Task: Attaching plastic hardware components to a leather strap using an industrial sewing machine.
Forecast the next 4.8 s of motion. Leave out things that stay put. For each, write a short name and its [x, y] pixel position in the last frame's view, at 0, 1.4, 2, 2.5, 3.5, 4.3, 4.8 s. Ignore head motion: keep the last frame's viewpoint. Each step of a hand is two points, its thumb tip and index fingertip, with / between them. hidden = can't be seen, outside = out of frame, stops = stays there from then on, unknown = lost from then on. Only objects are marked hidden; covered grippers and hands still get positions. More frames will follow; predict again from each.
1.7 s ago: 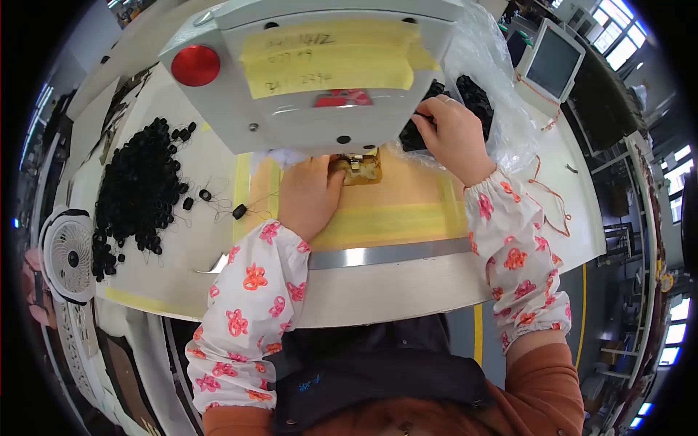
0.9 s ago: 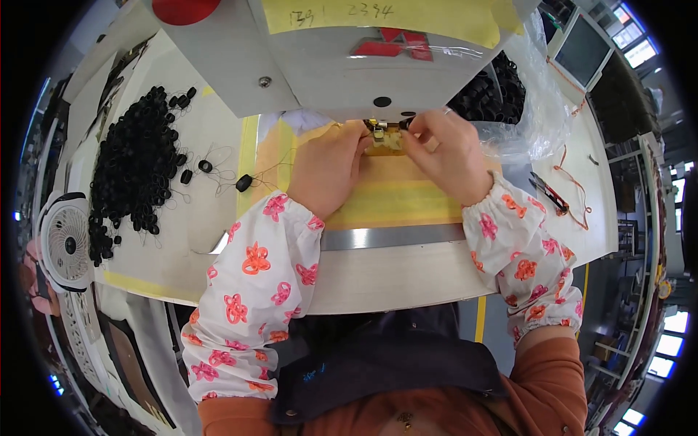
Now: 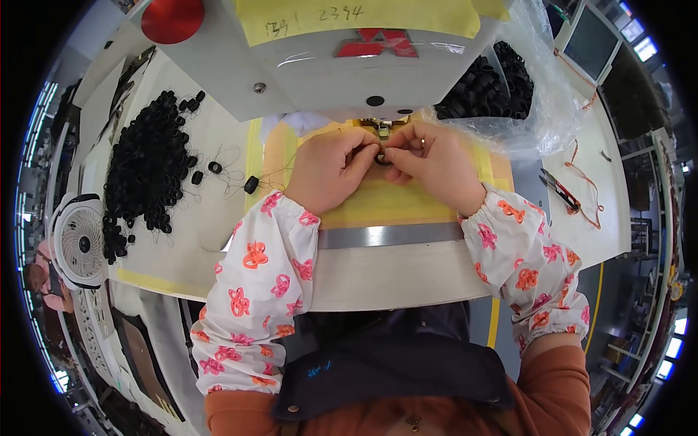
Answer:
small black strap loop: [382, 158] [386, 148] hidden hidden [378, 152] [383, 139] [384, 128]
left hand: [365, 151]/[369, 142] [369, 149]/[368, 143] [396, 142]/[385, 136] [399, 148]/[384, 135] [385, 157]/[379, 153] [373, 145]/[363, 140] [374, 132]/[363, 129]
right hand: [391, 150]/[390, 146] [393, 157]/[390, 135] [401, 153]/[391, 132] [404, 155]/[397, 139] [392, 164]/[387, 139] [390, 145]/[397, 136] [396, 132]/[402, 128]

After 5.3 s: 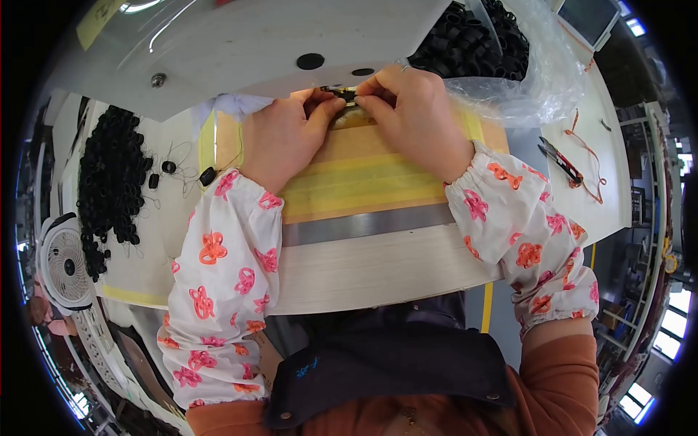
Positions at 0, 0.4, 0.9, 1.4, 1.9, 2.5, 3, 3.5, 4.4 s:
small black strap loop: [348, 96] [349, 98] [343, 97] [352, 103] [230, 153] stops
left hand: [337, 100]/[325, 101] [339, 103]/[325, 106] [333, 102]/[319, 106] [341, 121]/[341, 116] [359, 115]/[359, 116] [340, 127]/[342, 106] [346, 114]/[326, 128] [342, 106]/[321, 119] [333, 107]/[323, 112]
right hand: [365, 95]/[368, 89] [367, 100]/[378, 95] [360, 98]/[370, 91] [382, 90]/[393, 87] [380, 120]/[384, 116] [354, 121]/[366, 113] [367, 107]/[373, 103] [368, 98]/[375, 97] [365, 103]/[375, 97]

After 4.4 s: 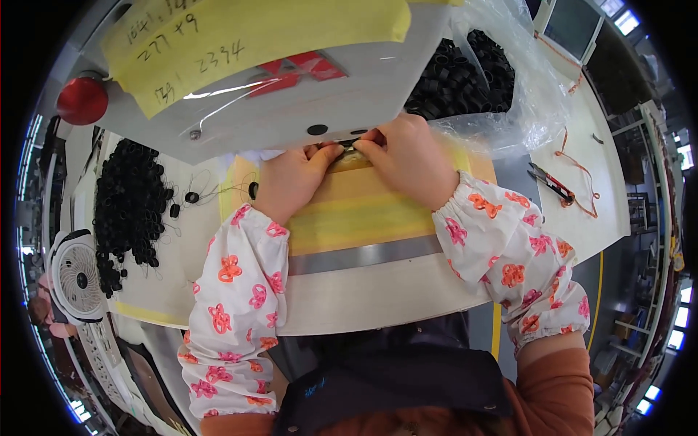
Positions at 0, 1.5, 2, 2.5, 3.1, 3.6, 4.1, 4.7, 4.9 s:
small black strap loop: [348, 144] [261, 183] [261, 183] [261, 183] [261, 183] [261, 183] [261, 183] hidden hidden
small black strap loop: hidden hidden hidden hidden [373, 171] [385, 170] [369, 165] [337, 169] [339, 167]
left hand: [339, 149]/[330, 153] [339, 156]/[330, 139] [345, 139]/[333, 140] [349, 149]/[345, 145] [339, 162]/[339, 159] [360, 179]/[359, 164] [372, 187]/[365, 170] [356, 178]/[359, 170] [351, 181]/[350, 177]
right hand: [367, 145]/[376, 139] [416, 90]/[419, 79] [414, 118]/[409, 109] [384, 151]/[376, 145] [364, 183]/[365, 140] [389, 174]/[372, 132] [376, 157]/[369, 121] [359, 178]/[358, 166] [357, 185]/[354, 171]

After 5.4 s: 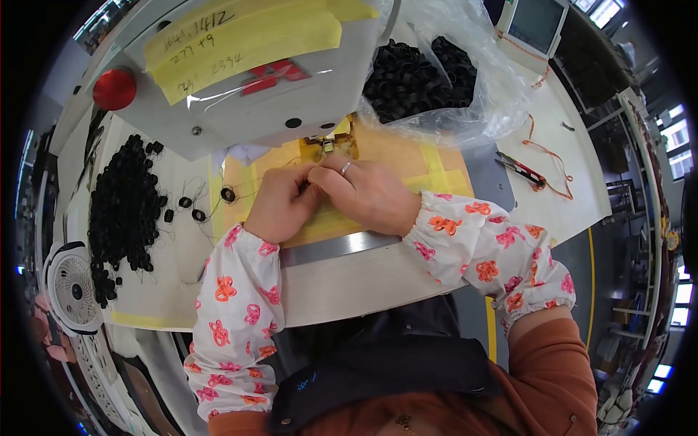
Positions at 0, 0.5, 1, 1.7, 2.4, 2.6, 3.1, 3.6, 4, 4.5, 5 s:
small black strap loop: [320, 164] [323, 160] [329, 145] [330, 145] [328, 144] [327, 140] hidden hidden hidden hidden hidden
small black strap loop: hidden hidden hidden hidden hidden hidden hidden [333, 227] [328, 160] [331, 161] [325, 201]
left hand: [324, 186]/[322, 181] [325, 172]/[318, 171] [325, 153]/[315, 152] [321, 149]/[311, 156] [325, 147]/[308, 155] [319, 146]/[304, 156] [337, 197]/[340, 186] [333, 177]/[334, 174] [323, 171]/[319, 160] [321, 162]/[314, 161] [329, 163]/[321, 165]
right hand: [330, 191]/[319, 178] [334, 169]/[339, 154] [343, 147]/[348, 142] [344, 143]/[348, 137] [340, 143]/[345, 136] [340, 143]/[345, 137] [340, 159]/[350, 148] [338, 235]/[334, 224] [335, 162]/[344, 161] [342, 154]/[345, 148] [336, 193]/[342, 178]

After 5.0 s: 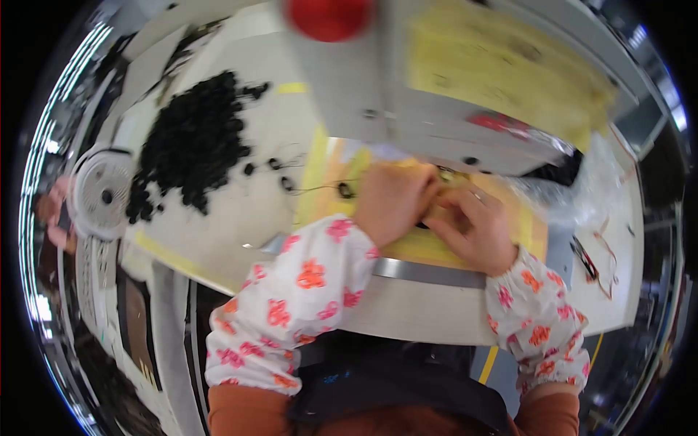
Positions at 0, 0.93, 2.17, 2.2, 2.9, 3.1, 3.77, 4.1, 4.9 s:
small black strap loop: [422, 223] [446, 187] hidden hidden [442, 186] [442, 184] [444, 180] stops
left hand: [436, 186]/[427, 184] [431, 184]/[435, 172] [443, 195]/[433, 191] [442, 196]/[431, 192] [428, 182]/[426, 178] [427, 188]/[424, 179] [433, 186]/[427, 180] [434, 176]/[426, 171] [439, 175]/[418, 171]
right hand: [436, 220]/[448, 209] [454, 194]/[454, 176] [457, 188]/[460, 179] [455, 188]/[458, 180] [453, 195]/[456, 180] [455, 191]/[459, 182] [449, 188]/[455, 176] [454, 180]/[461, 171] [462, 178]/[470, 179]

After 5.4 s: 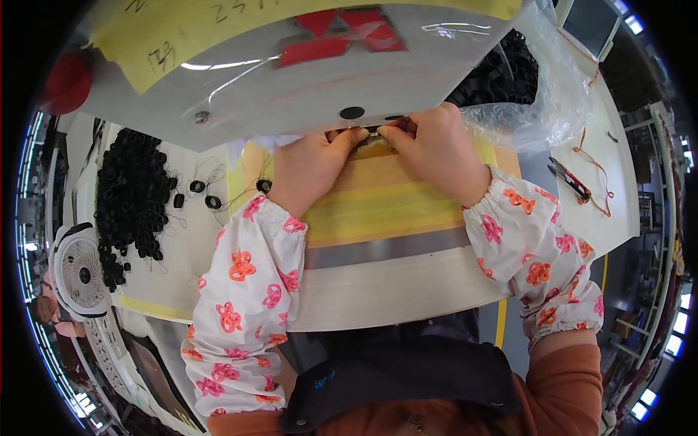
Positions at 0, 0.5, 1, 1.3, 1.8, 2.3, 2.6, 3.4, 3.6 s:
small black strap loop: [372, 130] [366, 127] [371, 123] [287, 169] [279, 167] stops
left hand: [362, 133]/[349, 137] [356, 132]/[343, 139] [362, 128]/[344, 138] [270, 166]/[255, 190] [358, 138]/[352, 121] [374, 125]/[367, 124] [372, 124]/[366, 125] [378, 154]/[368, 149] [376, 153]/[368, 140]
right hand: [393, 128]/[402, 124] [386, 126]/[391, 121] [386, 127]/[397, 125] [385, 125]/[402, 126] [440, 57]/[442, 50] [446, 61]/[446, 45] [427, 113]/[421, 96] [385, 160]/[374, 145] [386, 153]/[391, 134]

